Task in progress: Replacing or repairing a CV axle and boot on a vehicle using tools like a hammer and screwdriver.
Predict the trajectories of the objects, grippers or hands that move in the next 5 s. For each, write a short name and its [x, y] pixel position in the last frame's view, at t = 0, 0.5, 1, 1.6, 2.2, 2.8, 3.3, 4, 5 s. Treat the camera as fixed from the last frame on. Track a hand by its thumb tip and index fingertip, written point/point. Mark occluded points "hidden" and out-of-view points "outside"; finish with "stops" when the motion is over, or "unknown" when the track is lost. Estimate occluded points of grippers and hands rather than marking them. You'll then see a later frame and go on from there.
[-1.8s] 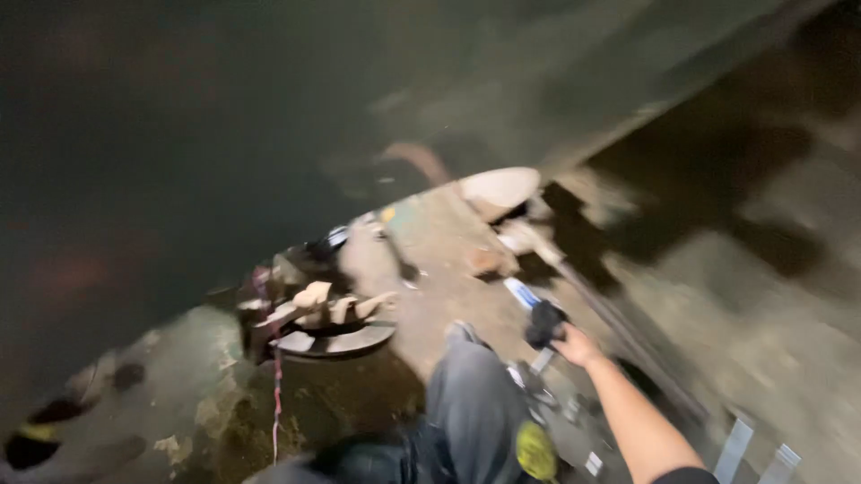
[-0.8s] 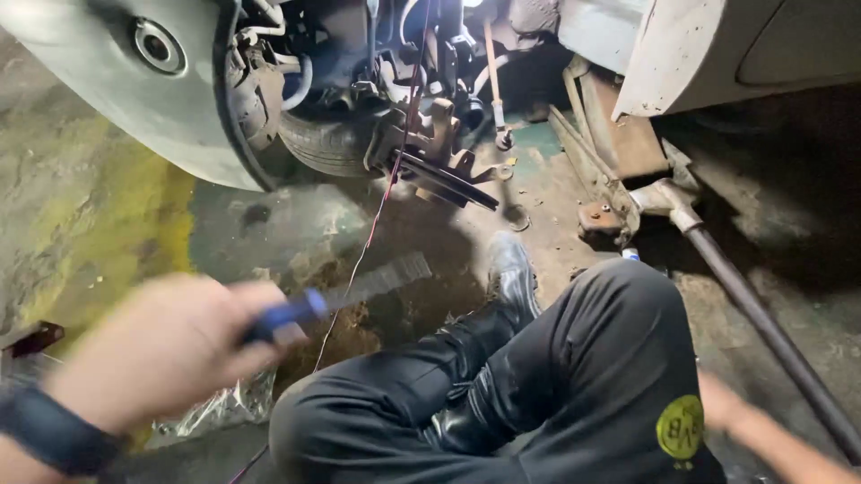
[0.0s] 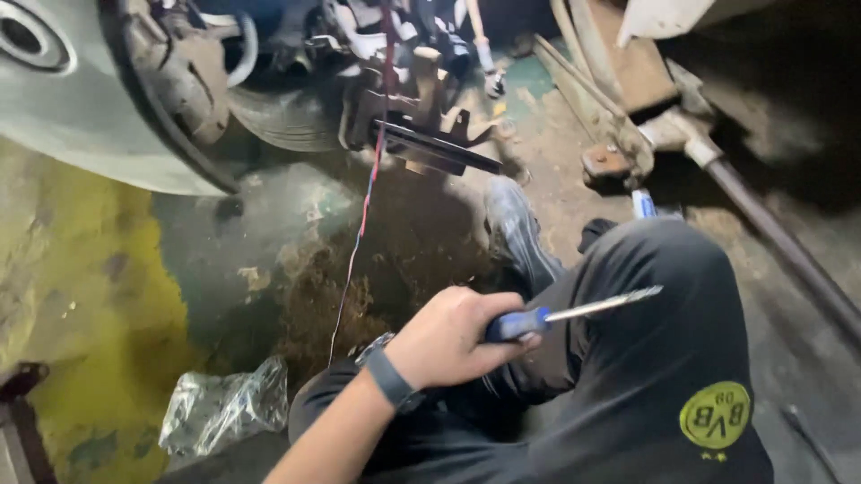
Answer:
blue-handled flathead screwdriver: [545, 317] [481, 284] [448, 267] [595, 180] [548, 255] [544, 235] [526, 225] [470, 82] [504, 45]
dark grey rag: [596, 234] [596, 234] [572, 232] [654, 201] [577, 220] [590, 211] [606, 217] [571, 162] [571, 162]
CV axle shaft with black ribbed boot: [427, 45] [427, 45] [427, 45] [427, 45] [427, 45] [427, 45] [427, 45] [443, 40] outside
right hand: [624, 390]/[637, 385] [673, 340]/[685, 345] [600, 237]/[605, 232] [713, 134]/[676, 122] [606, 167]/[579, 184] [615, 183]/[602, 197] [641, 213]/[636, 229] [455, 59]/[464, 84] [492, 28]/[507, 47]

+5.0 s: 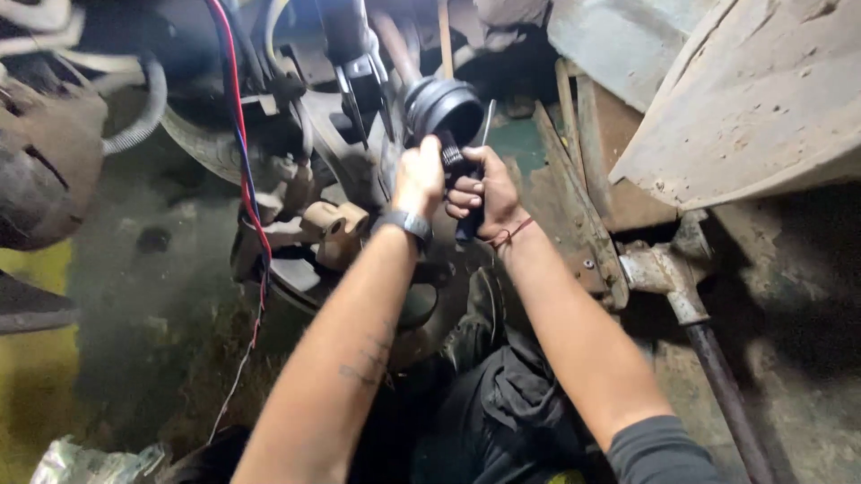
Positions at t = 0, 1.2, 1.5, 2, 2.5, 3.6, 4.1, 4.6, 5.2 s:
blue-handled flathead screwdriver: [476, 172] [477, 171] [491, 168] [505, 180] [492, 170] [473, 183] [480, 177] [500, 190] [474, 185]
left hand: [434, 141]/[448, 161] [450, 128]/[461, 153] [457, 136]/[469, 159] [456, 137]/[464, 151] [447, 142]/[450, 150] [443, 146]/[454, 149] [454, 144]/[456, 159] [445, 140]/[448, 154] [437, 139]/[447, 159]
right hand: [464, 150]/[479, 176] [456, 157]/[463, 175] [465, 150]/[464, 171] [511, 187]/[503, 182] [495, 181]/[486, 188] [459, 141]/[467, 167] [466, 145]/[463, 167] [490, 166]/[484, 171] [465, 177]/[457, 192]

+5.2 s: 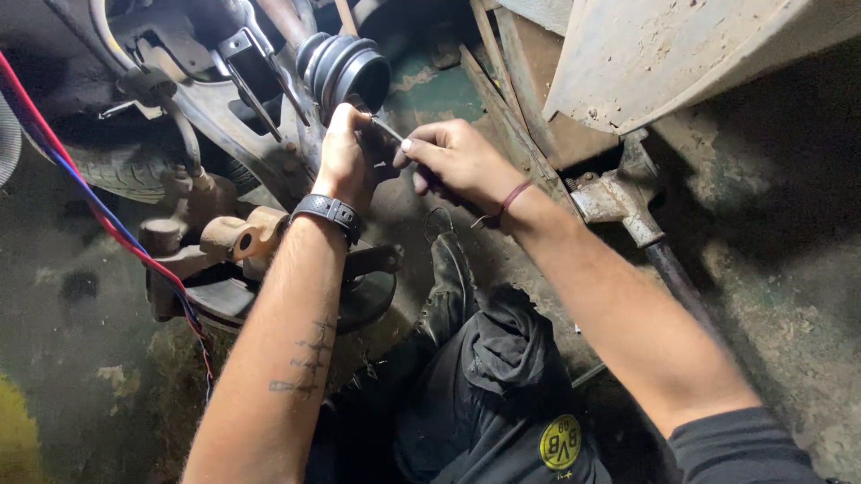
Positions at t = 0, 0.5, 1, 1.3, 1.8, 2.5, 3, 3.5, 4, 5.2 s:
blue-handled flathead screwdriver: [420, 157] [411, 197] [408, 195] [406, 199] [405, 181] [401, 153] [392, 146] [422, 196] [410, 137] [392, 112]
CV axle shaft with black ribbed boot: [344, 73] [348, 77] [336, 84] [338, 85] [335, 88] [348, 87] [349, 90] [357, 77] [349, 78] [356, 63]
left hand: [366, 110]/[383, 131] [371, 117]/[381, 129] [364, 111]/[375, 125] [352, 117]/[366, 130] [348, 114]/[361, 126] [365, 119]/[378, 131] [366, 120]/[380, 125] [367, 111]/[381, 116] [359, 107]/[380, 116] [360, 99]/[389, 101]
right hand: [406, 150]/[402, 168] [391, 150]/[381, 164] [383, 155]/[383, 170] [372, 152]/[371, 166] [362, 159]/[375, 172] [359, 156]/[381, 150] [374, 149]/[390, 134] [373, 131]/[388, 147] [416, 132]/[404, 150] [405, 115]/[415, 122]

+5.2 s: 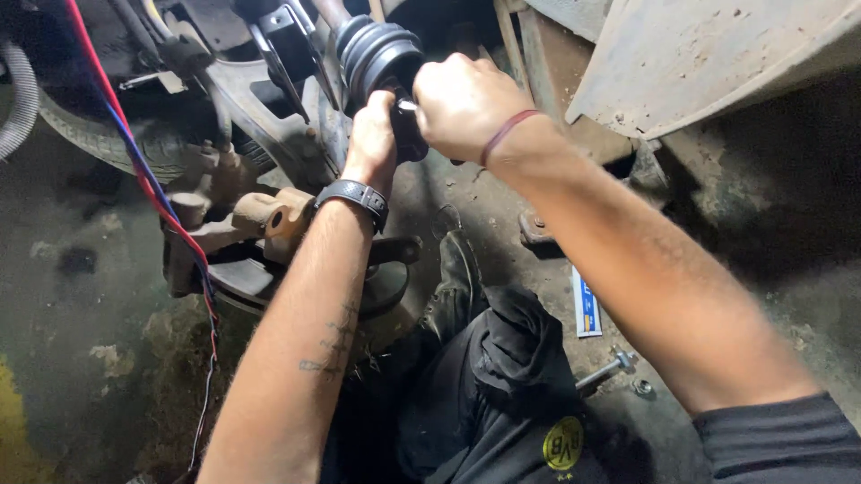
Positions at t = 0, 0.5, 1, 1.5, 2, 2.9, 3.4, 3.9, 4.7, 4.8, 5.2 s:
blue-handled flathead screwdriver: [414, 108] [447, 175] [437, 191] [466, 209] [518, 182] [436, 235] [441, 174] [465, 159] [480, 192] [470, 186] [465, 177]
left hand: [382, 94]/[409, 99] [401, 88]/[414, 109] [399, 101]/[413, 124] [396, 100]/[412, 119] [390, 97]/[409, 116] [391, 100]/[404, 112] [397, 96]/[420, 114] [395, 90]/[418, 108] [391, 86]/[423, 107] [402, 91]/[421, 107] [397, 95]/[419, 112]
right hand: [427, 112]/[436, 120] [411, 122]/[403, 139] [409, 139]/[410, 152] [418, 135]/[414, 162] [433, 136]/[442, 147] [420, 136]/[422, 111] [405, 116]/[400, 119] [424, 134]/[427, 146] [458, 159]/[430, 139] [462, 170]/[436, 146] [442, 147]/[432, 126]

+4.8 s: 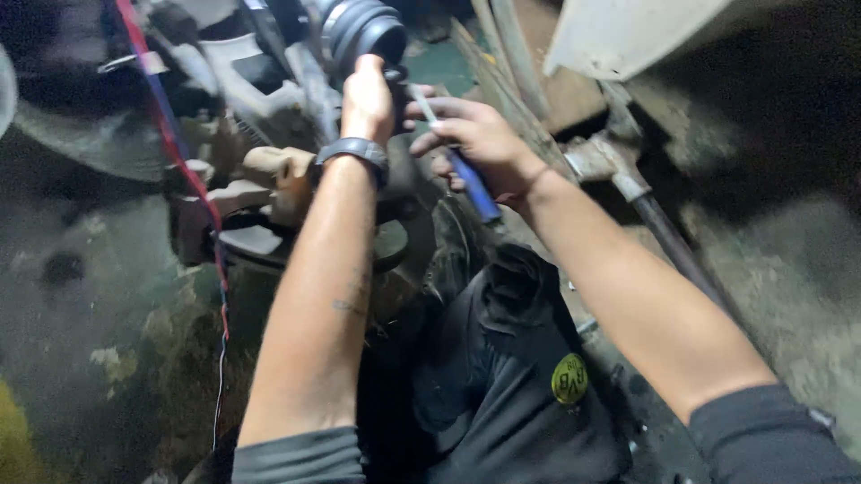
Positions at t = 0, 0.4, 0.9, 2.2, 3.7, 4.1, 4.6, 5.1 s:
blue-handled flathead screwdriver: [452, 153] [445, 147] [421, 147] [418, 171] [393, 146] [389, 152] [398, 154] [376, 180]
CV axle shaft with black ribbed boot: [363, 32] [350, 54] [321, 69] [329, 64] [312, 74] [320, 73] [306, 74] [307, 80]
left hand: [374, 67]/[395, 83] [370, 71]/[393, 87] [363, 88]/[358, 111] [375, 94]/[357, 120] [355, 95]/[360, 103] [339, 108]/[356, 100] [323, 107]/[340, 105] [351, 95]/[342, 124]
right hand: [443, 138]/[414, 117] [420, 118]/[408, 100] [390, 126]/[369, 123] [396, 146]/[386, 137] [397, 150]/[387, 148] [382, 146]/[370, 144] [369, 138]/[359, 147] [351, 134]/[352, 134]

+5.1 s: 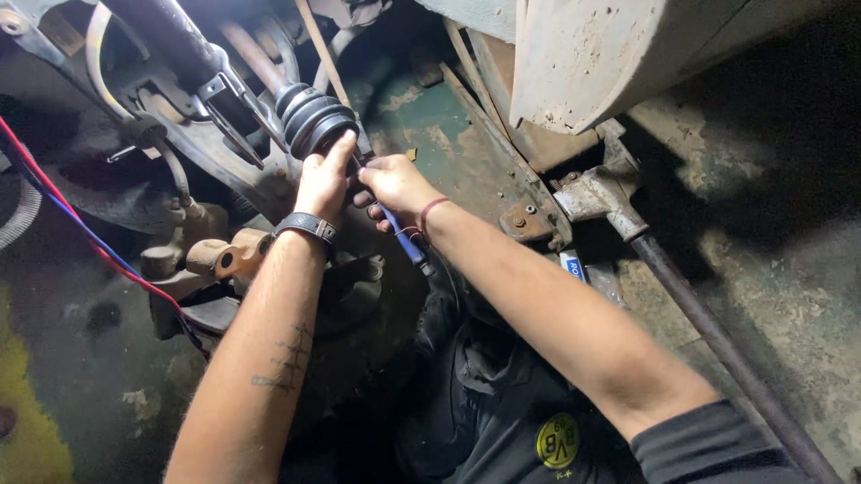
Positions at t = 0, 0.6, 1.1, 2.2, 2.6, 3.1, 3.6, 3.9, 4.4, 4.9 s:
blue-handled flathead screwdriver: [385, 208] [399, 203] [366, 182] [341, 240] [345, 237] [374, 155] [386, 195] [387, 200] [396, 196] [393, 193]
CV axle shaft with black ribbed boot: [318, 121] [328, 110] [321, 103] [327, 123] [335, 126] [327, 120] stops
left hand: [357, 132]/[353, 157] [385, 149]/[385, 161] [384, 137]/[381, 158] [386, 145]/[377, 167] [364, 152]/[371, 155] [379, 142]/[374, 153] [360, 139]/[363, 143] [362, 140]/[362, 142] [362, 141]/[362, 142] [382, 138]/[373, 148]
right hand: [358, 168]/[361, 167] [414, 251]/[401, 195] [366, 245]/[365, 174] [320, 245]/[325, 238] [324, 233]/[334, 231] [338, 167]/[356, 188] [398, 237]/[387, 217] [407, 266]/[387, 218] [393, 205]/[394, 206] [395, 201]/[399, 200]

